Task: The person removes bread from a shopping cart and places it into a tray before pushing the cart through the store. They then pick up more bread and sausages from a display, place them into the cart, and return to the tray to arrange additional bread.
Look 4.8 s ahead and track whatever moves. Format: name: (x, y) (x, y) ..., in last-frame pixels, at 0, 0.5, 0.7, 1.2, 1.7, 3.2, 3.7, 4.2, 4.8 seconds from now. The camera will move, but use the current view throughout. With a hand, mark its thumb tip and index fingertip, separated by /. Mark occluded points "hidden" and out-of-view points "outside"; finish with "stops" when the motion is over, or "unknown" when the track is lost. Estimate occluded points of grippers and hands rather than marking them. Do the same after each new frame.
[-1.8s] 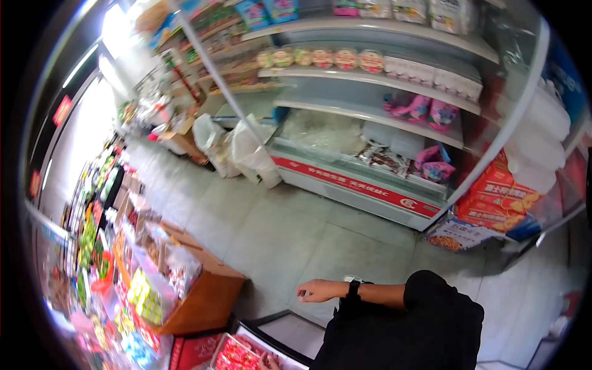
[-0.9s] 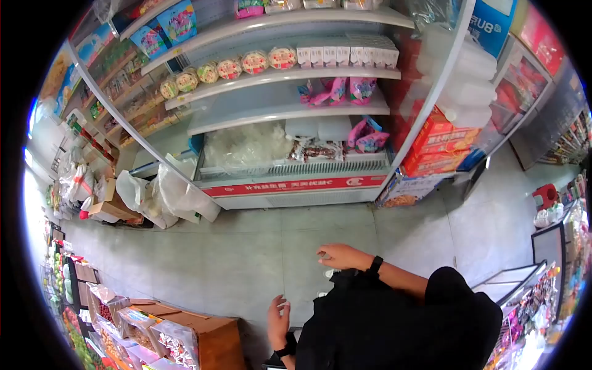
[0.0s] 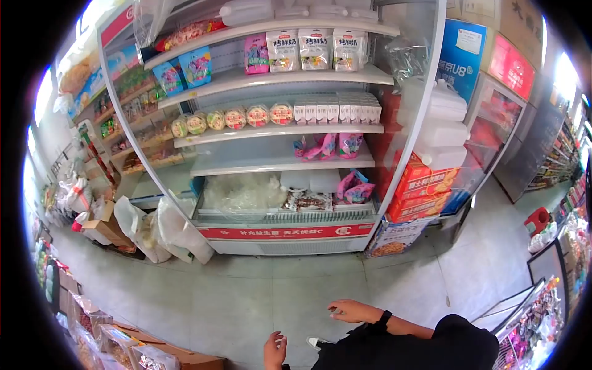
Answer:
left hand: (284, 338)/(278, 333) (347, 322)/(339, 315) (366, 312)/(359, 306) (425, 282)/(419, 276) (460, 252)/(457, 249) (531, 225)/(530, 226) (546, 228)/(547, 229) (564, 243)/(564, 244) unknown
right hand: (331, 317)/(330, 310) (384, 301)/(381, 295) (397, 292)/(394, 285) (443, 274)/(441, 269) (474, 264)/(472, 263) (540, 240)/(539, 243) (551, 237)/(551, 240) (562, 251)/(562, 254) (577, 269)/(575, 272)

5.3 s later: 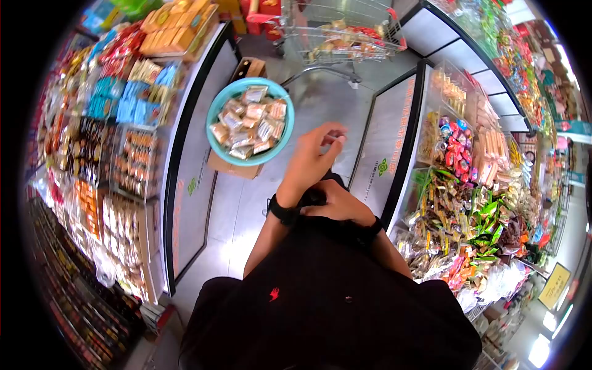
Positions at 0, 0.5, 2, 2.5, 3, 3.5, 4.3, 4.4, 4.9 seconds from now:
bread packet with yellow and blue label: hidden hidden (353, 28) (362, 15) outside (413, 13) (477, 79) (478, 83) (469, 96)
round golden bun in clear wrapper: hidden hidden (368, 37) (388, 15) (406, 10) (438, 37) (475, 96) (476, 99) (466, 105)
left hand: (342, 141)/(343, 132) (368, 19)/(366, 19) (350, 36)/(341, 35) (363, 20)/(353, 24) outside (402, 7)/(405, 18) (472, 76)/(471, 74) (472, 78)/(471, 78) (460, 92)/(464, 94)
right hand: (303, 215)/(295, 193) (382, 44)/(376, 42) (366, 34)/(371, 42) (395, 15)/(385, 16) (420, 12)/(403, 6) (452, 40)/(437, 34) (485, 102)/(475, 96) (485, 105)/(478, 100) (469, 105)/(465, 106)

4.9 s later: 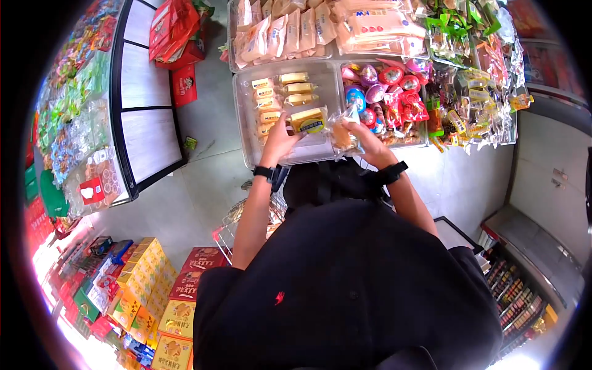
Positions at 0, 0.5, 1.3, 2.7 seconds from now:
bread packet with yellow and blue label: (307, 120) (303, 110) (297, 97) (360, 93)
round golden bun in clear wrapper: (343, 131) (309, 120) (315, 128) (409, 82)
left hand: (304, 133)/(292, 116) (299, 119)/(298, 113) (304, 113)/(307, 106) (406, 92)/(399, 85)
right hand: (345, 132)/(337, 125) (303, 118)/(307, 112) (311, 125)/(313, 118) (429, 90)/(417, 78)

